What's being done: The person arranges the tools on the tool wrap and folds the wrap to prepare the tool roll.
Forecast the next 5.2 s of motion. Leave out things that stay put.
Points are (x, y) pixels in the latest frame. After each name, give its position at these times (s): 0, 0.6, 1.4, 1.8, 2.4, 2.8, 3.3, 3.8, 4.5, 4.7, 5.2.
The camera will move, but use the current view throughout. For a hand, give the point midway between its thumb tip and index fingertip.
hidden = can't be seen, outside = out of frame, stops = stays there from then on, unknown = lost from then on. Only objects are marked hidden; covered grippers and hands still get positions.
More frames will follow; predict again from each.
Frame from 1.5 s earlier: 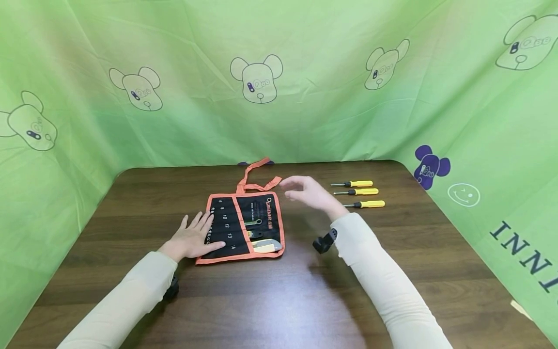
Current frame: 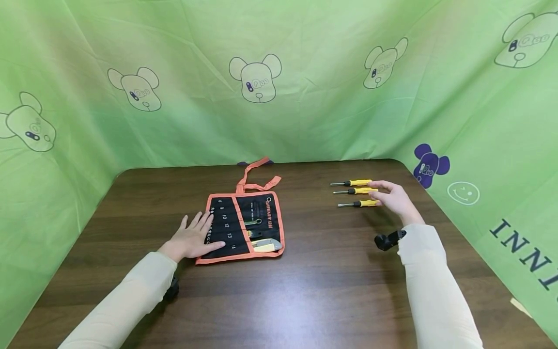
yellow-handled flathead screwdriver: (362, 204) (362, 204) (362, 204) (361, 203) (349, 193) (333, 187) (302, 190) (281, 200) (268, 209) (266, 210) (259, 211)
right hand: (383, 189) (384, 200) (385, 204) (383, 203) (370, 192) (353, 188) (324, 190) (305, 198) (291, 207) (289, 208) (279, 210)

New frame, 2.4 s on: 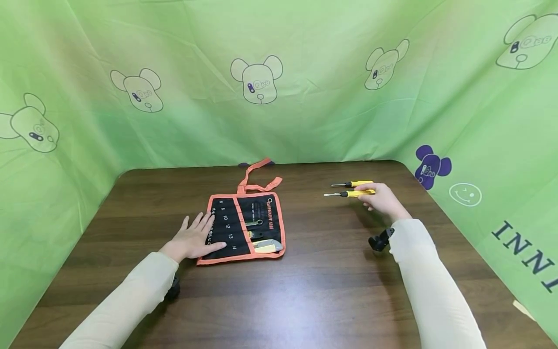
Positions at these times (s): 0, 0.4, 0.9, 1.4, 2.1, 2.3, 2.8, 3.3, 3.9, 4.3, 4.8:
yellow-handled flathead screwdriver: (350, 194) (334, 188) (303, 191) (282, 200) (269, 210) (267, 211) (260, 212) (256, 213) stops
right hand: (371, 193) (354, 189) (325, 190) (306, 199) (292, 208) (290, 209) (280, 211) (274, 212) stops

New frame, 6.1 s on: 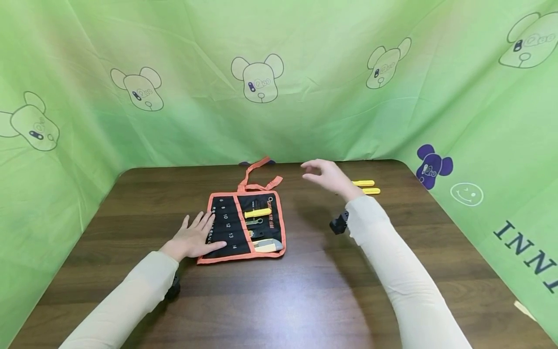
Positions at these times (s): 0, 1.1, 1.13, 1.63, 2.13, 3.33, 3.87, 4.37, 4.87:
yellow-handled screwdriver: (368, 191) (368, 191) (368, 191) (360, 191) (360, 195) (331, 181) (300, 178) (279, 186) (266, 199)
right hand: (317, 171) (382, 184) (382, 185) (384, 191) (384, 196) (357, 182) (327, 177) (306, 185) (294, 195)

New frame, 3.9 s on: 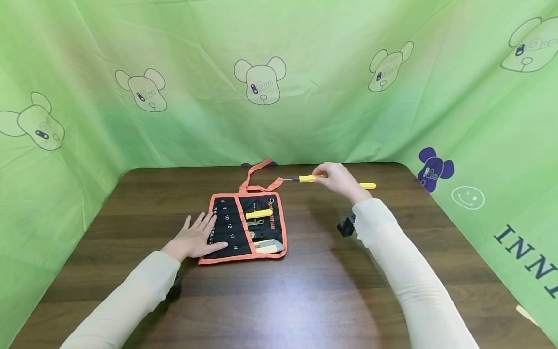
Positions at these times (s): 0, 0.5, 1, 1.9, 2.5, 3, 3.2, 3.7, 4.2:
yellow-handled screwdriver: (302, 179) (281, 187) (268, 200) (259, 206) (255, 205) stops
right hand: (329, 178) (307, 186) (295, 197) (283, 204) (276, 203) stops

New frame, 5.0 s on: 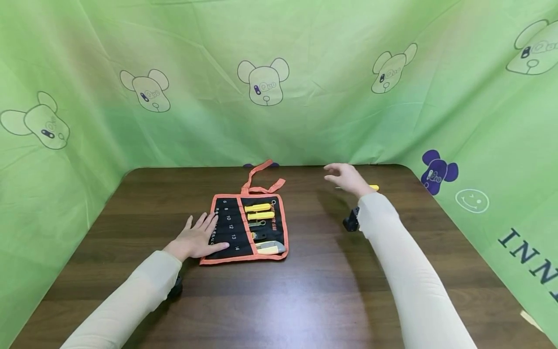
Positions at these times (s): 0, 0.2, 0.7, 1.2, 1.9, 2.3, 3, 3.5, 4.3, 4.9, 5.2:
yellow-handled screwdriver: (373, 187) (373, 187) (373, 187) (358, 187) (353, 194) (346, 190) (316, 178) (291, 181) (268, 194) (264, 200) (259, 200)
right hand: (339, 173) (351, 172) (370, 180) (374, 186) (372, 195) (365, 191) (335, 179) (311, 180) (288, 192) (285, 198) (280, 198)

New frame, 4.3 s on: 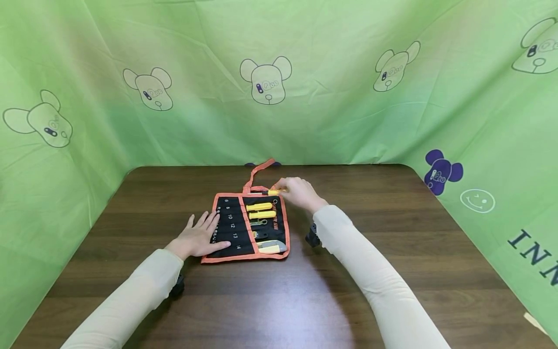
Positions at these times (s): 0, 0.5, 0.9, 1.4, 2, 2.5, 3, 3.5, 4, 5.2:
black tool wrap with orange trim: (248, 227) (248, 227) (248, 227) (248, 227) (248, 227) (248, 227) (248, 227) (248, 227) (248, 226) (248, 215)
yellow-handled screwdriver: (269, 192) (266, 199) (261, 199) stops
right hand: (290, 191) (287, 197) (281, 197) (277, 197) (278, 198) (274, 199) (281, 198) (283, 236) (287, 243) (287, 208)

